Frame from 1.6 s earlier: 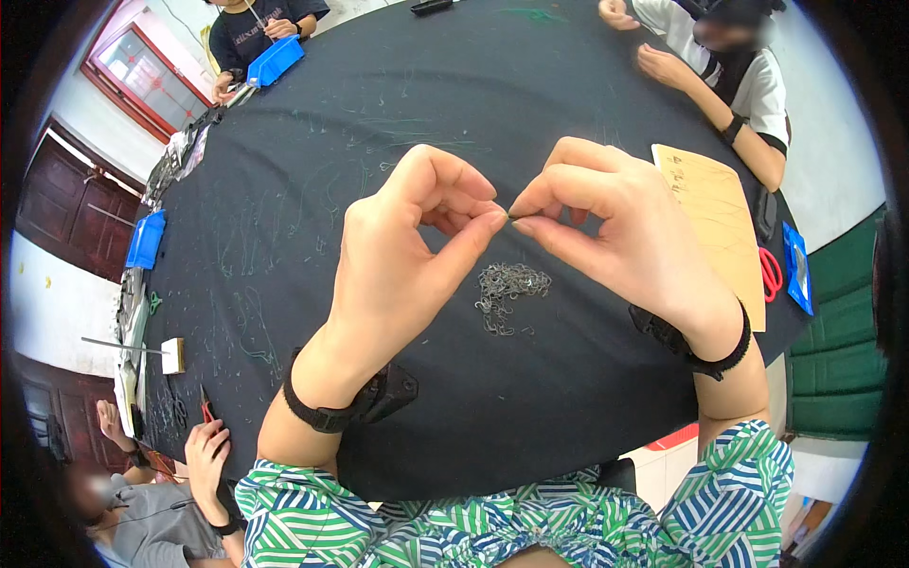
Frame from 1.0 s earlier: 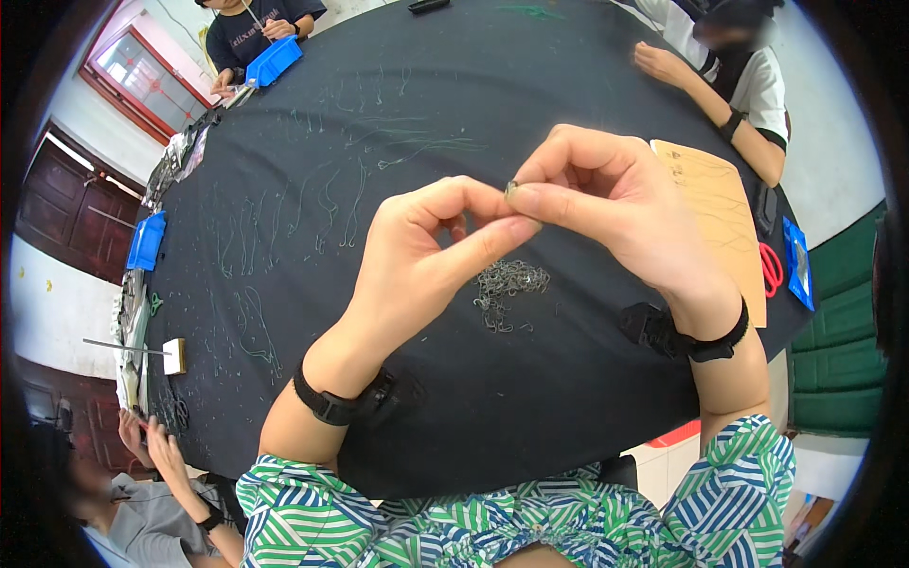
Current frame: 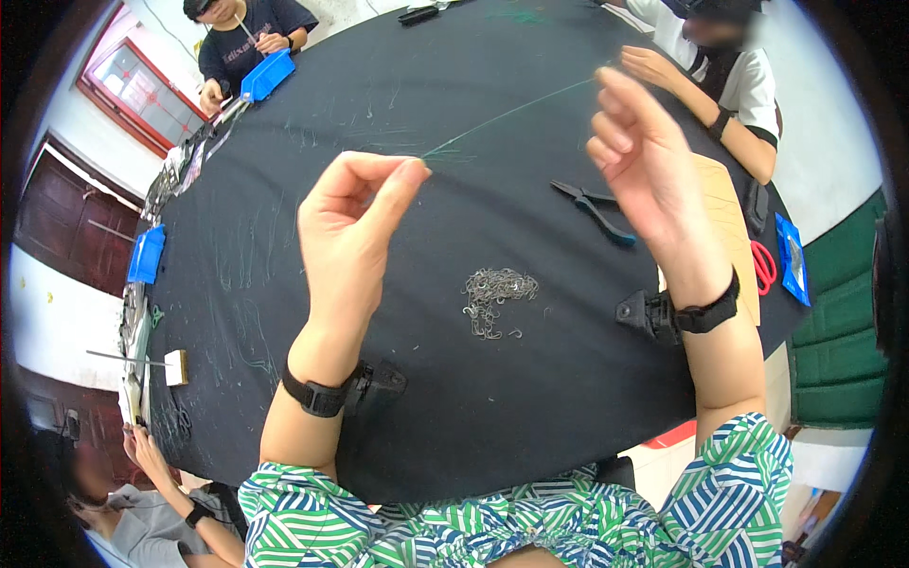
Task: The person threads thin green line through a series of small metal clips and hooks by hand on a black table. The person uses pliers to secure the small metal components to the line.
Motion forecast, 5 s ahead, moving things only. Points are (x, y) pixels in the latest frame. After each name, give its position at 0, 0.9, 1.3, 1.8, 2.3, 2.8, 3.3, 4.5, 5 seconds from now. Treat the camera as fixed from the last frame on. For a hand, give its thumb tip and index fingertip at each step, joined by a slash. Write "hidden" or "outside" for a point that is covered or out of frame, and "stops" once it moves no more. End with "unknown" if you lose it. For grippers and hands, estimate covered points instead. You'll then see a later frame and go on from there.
green line with hook tied on: (504, 115) hidden hidden hidden (196, 229) (232, 261) (209, 242) (212, 244) (216, 272)
left hand: (415, 173)/(412, 170) (301, 108)/(294, 116) (205, 258)/(198, 266) (173, 325)/(170, 328) (165, 196)/(166, 203) (213, 215)/(211, 217) (179, 173)/(178, 179) (178, 168)/(173, 174) (200, 226)/(193, 231)
right hand: (621, 80)/(609, 77) (482, 208)/(468, 225) (496, 265)/(492, 263) (508, 271)/(513, 263) (523, 261)/(521, 254) (528, 264)/(525, 256) (536, 266)/(530, 255) (538, 275)/(533, 262) (539, 281)/(533, 264)

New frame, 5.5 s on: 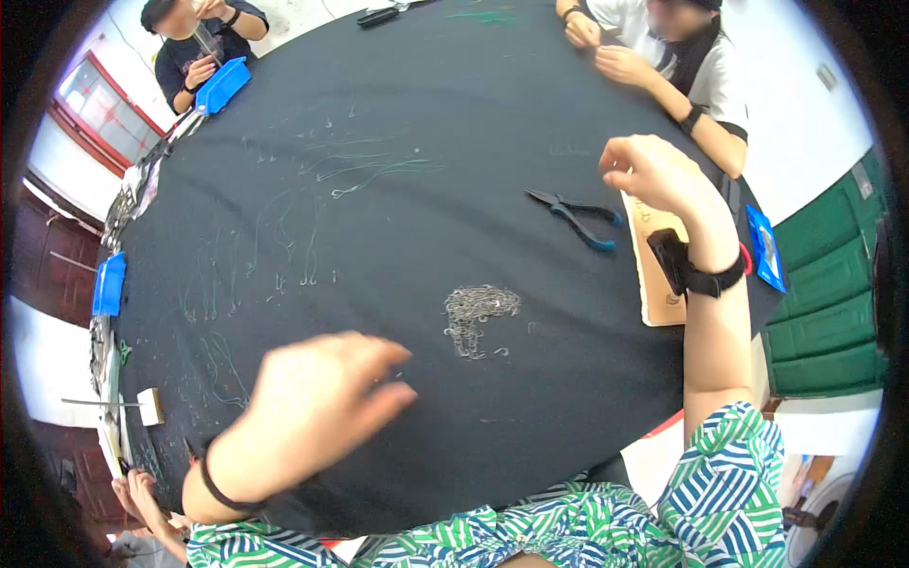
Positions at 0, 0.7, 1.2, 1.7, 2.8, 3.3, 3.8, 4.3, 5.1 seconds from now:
thin green line: hidden hidden (534, 178) (487, 296) (571, 269) (462, 380) (499, 302) (491, 301) (442, 279)
left hand: (403, 393)/(398, 355) (536, 467)/(536, 437) (538, 441)/(529, 420) (458, 290)/(470, 280) (513, 355)/(484, 353) (316, 497)/(295, 467) (488, 311)/(493, 312) (480, 311)/(474, 313) (427, 280)/(433, 284)
right hand: (613, 174)/(615, 162) (555, 149)/(557, 145) (542, 185)/(551, 183) (505, 299)/(509, 294) (616, 201)/(623, 204) (525, 326)/(523, 316) (514, 308)/(522, 298) (510, 299)/(517, 285) (549, 312)/(548, 307)

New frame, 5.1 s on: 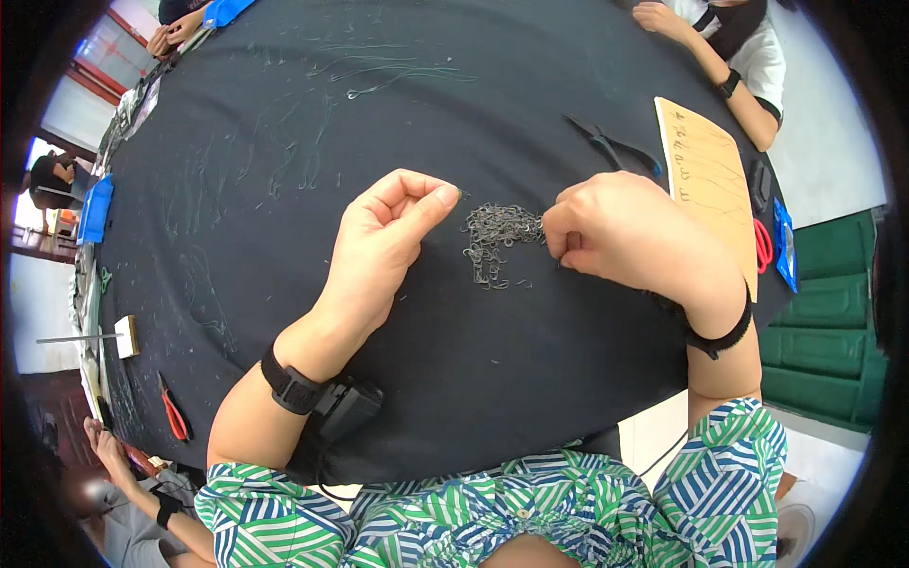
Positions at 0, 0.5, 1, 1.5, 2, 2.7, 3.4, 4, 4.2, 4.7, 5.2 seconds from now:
thin green line: (463, 192) (463, 193) (459, 186) (486, 183) (494, 174) (501, 188) (500, 178) (496, 180) stops
small metal hook: hidden (543, 232) (500, 205) (489, 180) (494, 171) (500, 186) (498, 185) (495, 182) stops
left hand: (446, 189)/(452, 196) (451, 194)/(454, 199) (444, 185)/(447, 194) (468, 184)/(470, 195) (474, 168)/(473, 191) (481, 182)/(489, 193) (479, 178)/(494, 192) (481, 179)/(495, 197) (482, 182)/(494, 190) (478, 178)/(490, 189) (476, 178)/(487, 192)
right hand: (576, 250)/(575, 245) (575, 260)/(576, 259) (520, 216)/(515, 202) (508, 175)/(497, 168) (519, 166)/(512, 157) (535, 191)/(539, 178) (535, 184)/(540, 173) (523, 194)/(536, 182) (516, 200)/(527, 173) (519, 190)/(524, 170) (522, 185)/(524, 173)

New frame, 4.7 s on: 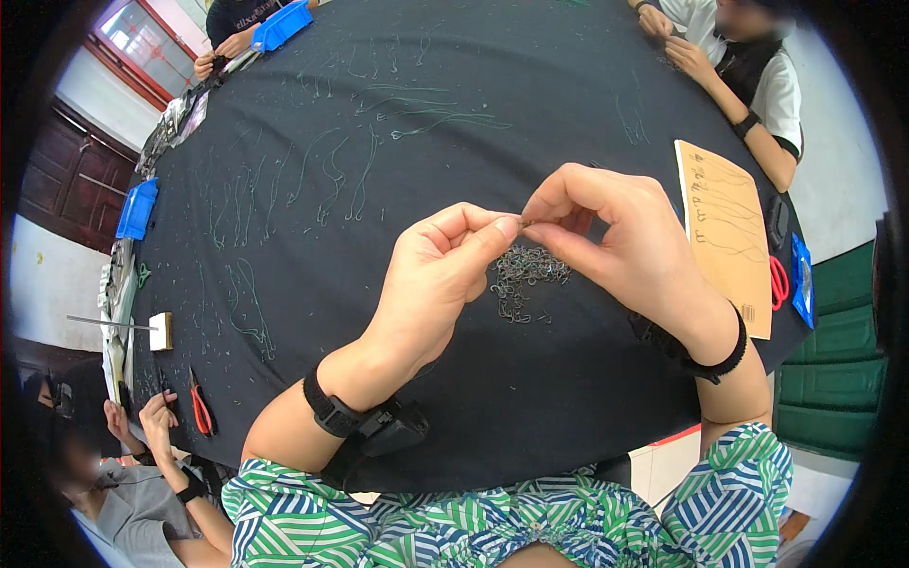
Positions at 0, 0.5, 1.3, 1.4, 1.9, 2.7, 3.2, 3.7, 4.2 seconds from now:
right hand: (542, 232)/(546, 215) (544, 227)/(546, 217) (548, 229)/(552, 216) (549, 230)/(553, 216) (557, 235)/(566, 218) (629, 565)/(616, 557) (557, 560)/(484, 536) (543, 249)/(546, 218) (555, 231)/(550, 211)

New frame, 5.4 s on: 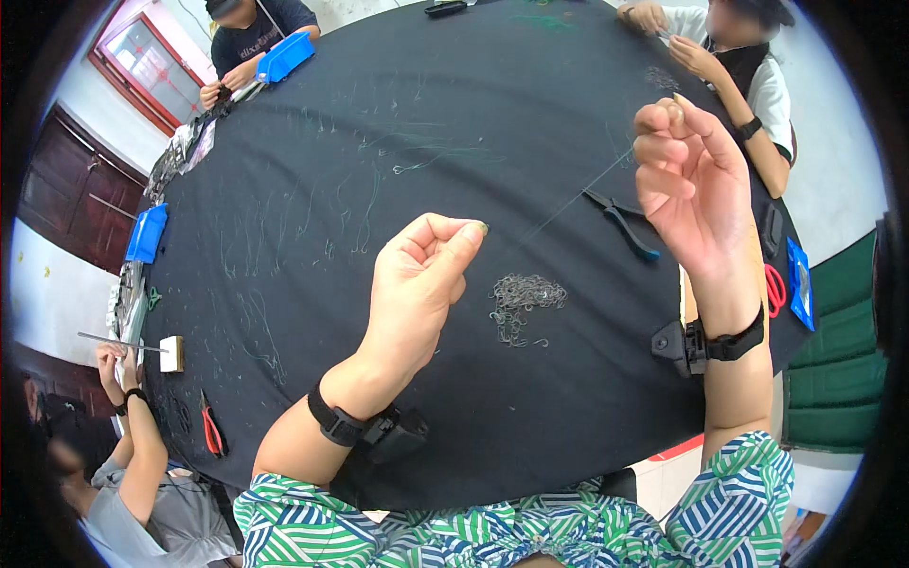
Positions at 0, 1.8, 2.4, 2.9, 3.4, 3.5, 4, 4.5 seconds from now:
thin green line: (575, 200) (519, 254) (527, 245) (523, 250) (522, 255) (521, 257) (514, 259) (513, 259)
small metal hook: (484, 229) (517, 256) (521, 251) (522, 252) (520, 256) (520, 258) (512, 257) (511, 257)
left hand: (473, 230)/(479, 236) (509, 260)/(506, 263) (510, 260)/(514, 256) (506, 260)/(516, 253) (509, 265)/(513, 258) (508, 263)/(512, 260) (505, 258)/(505, 258) (500, 257)/(504, 258)
right hand: (693, 109)/(676, 109) (544, 255)/(545, 246) (546, 242)/(554, 240) (541, 250)/(547, 247) (541, 257)/(547, 252) (540, 256)/(544, 247) (531, 274)/(538, 264) (534, 269)/(537, 263)

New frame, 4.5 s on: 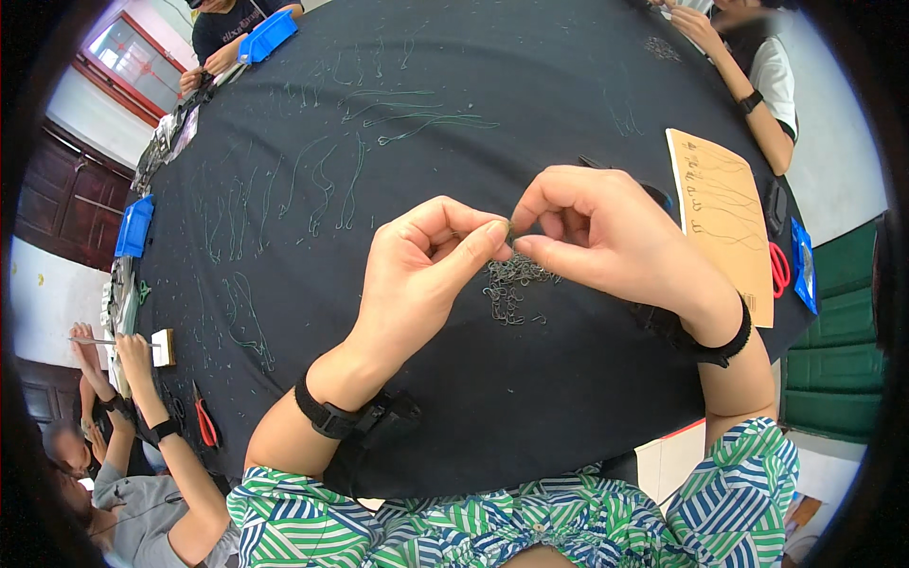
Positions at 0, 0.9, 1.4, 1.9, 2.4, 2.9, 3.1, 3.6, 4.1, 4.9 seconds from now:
left hand: (497, 228)/(501, 230) (498, 233)/(496, 233) (492, 226)/(493, 228) (493, 226)/(494, 230) (495, 231)/(493, 234) (488, 227)/(486, 233) (489, 227)/(487, 233) (486, 226)/(484, 235) (486, 231)/(476, 235) (485, 234)/(476, 241)
right hand: (534, 241)/(537, 234) (527, 246)/(516, 214) (523, 228)/(514, 213) (523, 230)/(527, 224) (525, 233)/(531, 224) (522, 225)/(517, 207) (515, 237)/(505, 210) (520, 232)/(523, 218) (523, 230)/(528, 222) (520, 235)/(515, 227)

